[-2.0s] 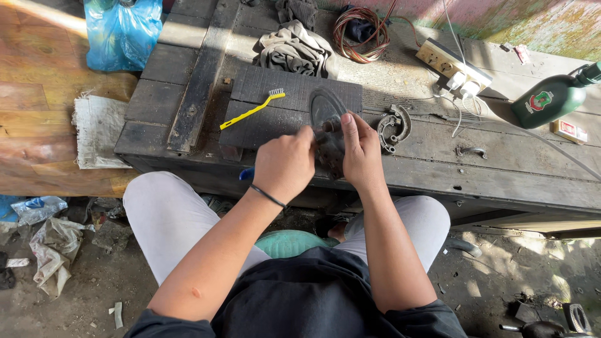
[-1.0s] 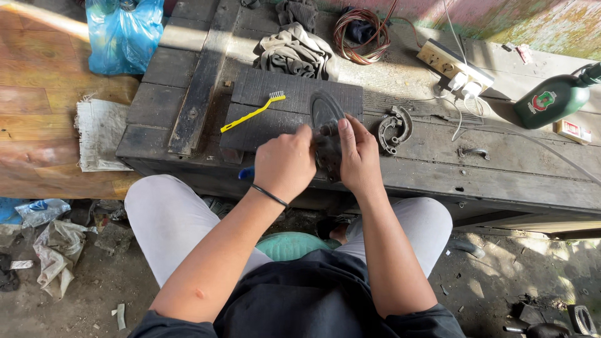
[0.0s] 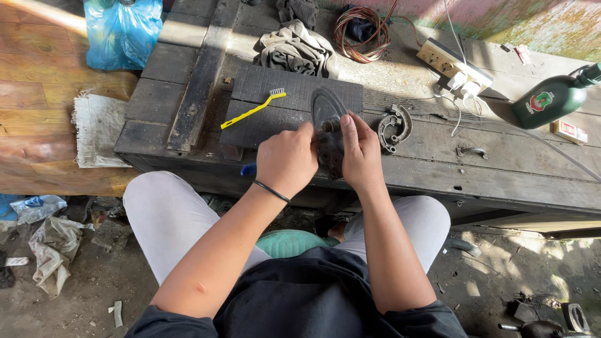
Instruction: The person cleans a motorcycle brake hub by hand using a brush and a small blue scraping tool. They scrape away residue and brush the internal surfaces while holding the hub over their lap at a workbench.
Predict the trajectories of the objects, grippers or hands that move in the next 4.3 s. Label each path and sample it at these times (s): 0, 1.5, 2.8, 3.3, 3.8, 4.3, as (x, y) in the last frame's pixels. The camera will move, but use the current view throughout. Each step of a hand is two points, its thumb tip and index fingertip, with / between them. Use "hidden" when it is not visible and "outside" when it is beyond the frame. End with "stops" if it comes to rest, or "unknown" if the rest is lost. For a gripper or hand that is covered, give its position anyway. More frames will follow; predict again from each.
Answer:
left hand: (310, 145)/(309, 145) (322, 153)/(319, 158) (312, 144)/(309, 147) (313, 147)/(310, 151) (308, 145)/(307, 149) (313, 147)/(309, 151)

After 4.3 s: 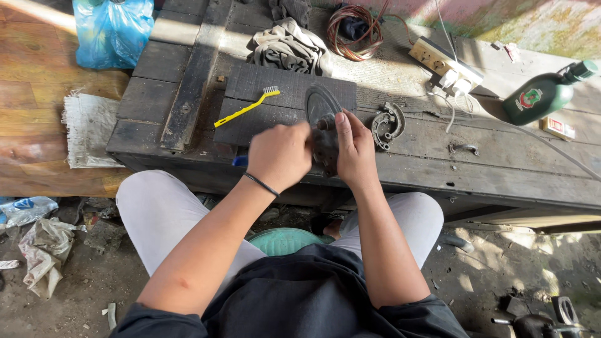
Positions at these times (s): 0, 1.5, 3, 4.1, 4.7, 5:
round grey metal brake hub: (323, 128) (332, 125) (318, 125) (327, 135) (323, 142) (319, 139)
yellow wire brush: (247, 109) (259, 101) (298, 133) (314, 202) (301, 201) (316, 196)
small blue scraping knife: (241, 161) (215, 153) hidden (253, 121) stops
left hand: (307, 142)/(304, 147) (261, 107)/(262, 107) (296, 130)/(291, 132) (311, 214)/(328, 210) (302, 207)/(307, 216) (312, 208)/(320, 222)
right hand: (343, 114)/(334, 112) (353, 105)/(336, 107) (335, 114)/(322, 106) (334, 132)/(335, 110) (327, 142)/(319, 135) (322, 141)/(318, 125)

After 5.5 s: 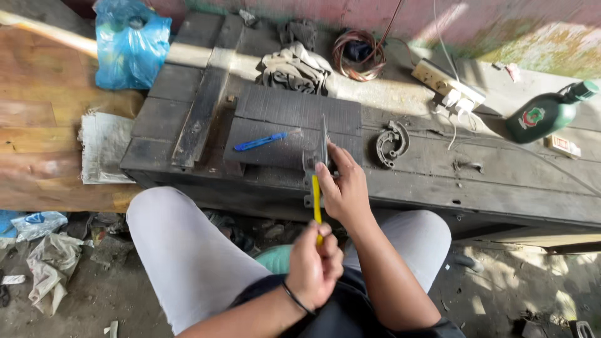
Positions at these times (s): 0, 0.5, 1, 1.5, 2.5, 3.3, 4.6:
round grey metal brake hub: (320, 160) (331, 156) (331, 156) (334, 152) (329, 157) (327, 156) (334, 154)
yellow wire brush: (317, 208) (261, 169) (300, 191) (321, 196) (273, 154) (292, 182) (302, 176)
left hand: (315, 221)/(322, 235) (262, 176)/(274, 189) (296, 202)/(306, 218) (317, 204)/(325, 221) (265, 159)/(253, 173) (284, 189)/(271, 201) (295, 184)/(283, 196)
right hand: (319, 163)/(321, 142) (342, 159)/(333, 146) (343, 155)/(333, 141) (342, 149)/(335, 154) (333, 159)/(329, 141) (333, 153)/(328, 134) (344, 153)/(336, 144)

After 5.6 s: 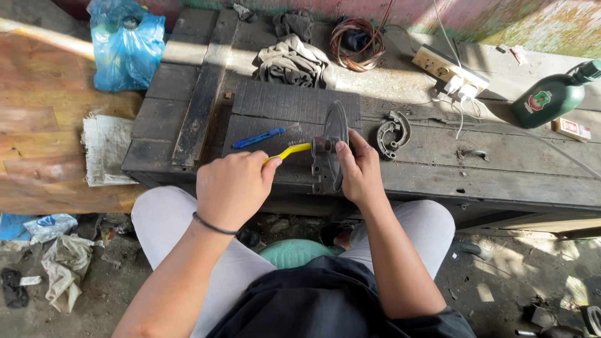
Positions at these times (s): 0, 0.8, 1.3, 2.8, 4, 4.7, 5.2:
yellow wire brush: (279, 157) (302, 169) (283, 151) (262, 139) (258, 142) (301, 164) (308, 162)
left hand: (272, 164)/(262, 171) (298, 172)/(286, 183) (279, 156)/(264, 171) (255, 144)/(244, 161) (251, 149)/(242, 163) (295, 166)/(280, 177) (304, 165)/(285, 173)

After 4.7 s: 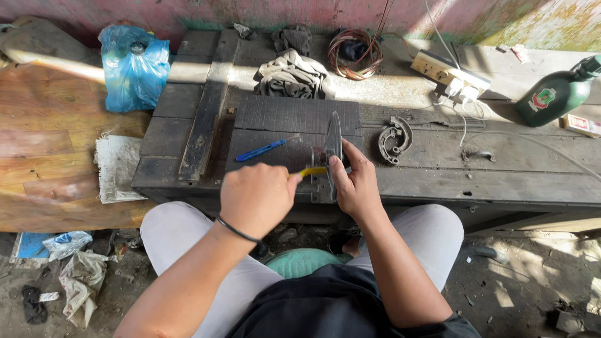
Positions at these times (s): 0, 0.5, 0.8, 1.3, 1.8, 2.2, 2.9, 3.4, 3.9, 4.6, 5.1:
round grey metal brake hub: (330, 157) (337, 153) (337, 155) (337, 156) (340, 152) (348, 150) (338, 152) (338, 155) stops
yellow wire brush: (300, 174) (308, 171) (308, 175) (296, 159) (270, 135) (313, 219) (324, 184) (327, 199) (327, 210) (339, 226) (338, 218)
left hand: (294, 176)/(281, 187) (303, 174)/(286, 182) (303, 180)/(288, 188) (290, 162)/(276, 178) (268, 145)/(255, 157) (315, 225)/(326, 232) (327, 189)/(334, 206) (328, 199)/(337, 211) (329, 211)/(339, 233) (344, 231)/(353, 244) (342, 226)/(351, 237)
right hand: (332, 157)/(329, 138) (344, 150)/(334, 136) (345, 152)/(334, 144) (345, 151)/(335, 148) (350, 148)/(339, 154) (362, 144)/(357, 159) (342, 148)/(332, 141) (341, 151)/(332, 147) (336, 158)/(331, 142) (341, 156)/(331, 155) (344, 156)/(335, 147)

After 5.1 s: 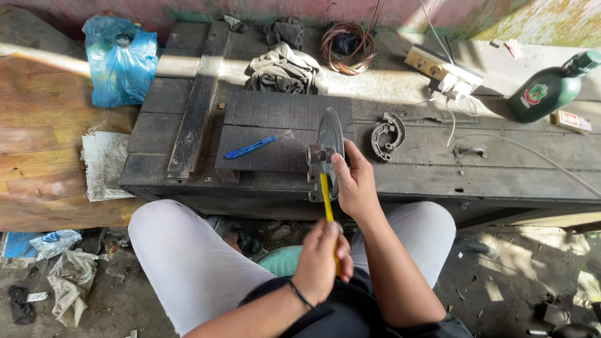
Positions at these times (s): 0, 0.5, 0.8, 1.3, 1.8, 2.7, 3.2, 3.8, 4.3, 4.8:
round grey metal brake hub: (327, 155) (334, 152) (337, 150) (326, 150) (315, 147) (326, 152) (314, 153) (324, 147) (321, 154) (319, 153)
yellow wire brush: (330, 216) (333, 223) (266, 156) hidden (250, 158) (236, 121) (227, 128) stops
small blue scraping knife: (252, 147) (252, 147) (252, 147) (252, 147) (252, 147) (252, 147) (259, 136) (205, 124) (237, 113) (226, 114)
left hand: (334, 224)/(343, 235) (335, 226)/(346, 236) (278, 162)/(293, 169) (254, 147)/(272, 154) (285, 147)/(295, 151) (253, 137)/(252, 138) (270, 150)/(271, 136) (288, 135)/(285, 142) (309, 137)/(306, 134) (305, 144)/(300, 139)
right hand: (335, 153)/(326, 144) (354, 140)/(342, 157) (356, 139)/(347, 159) (341, 136)/(337, 163) (321, 135)/(325, 148) (348, 146)/(343, 164) (326, 143)/(327, 154) (345, 132)/(344, 153) (333, 141)/(331, 152) (332, 142)/(329, 151)

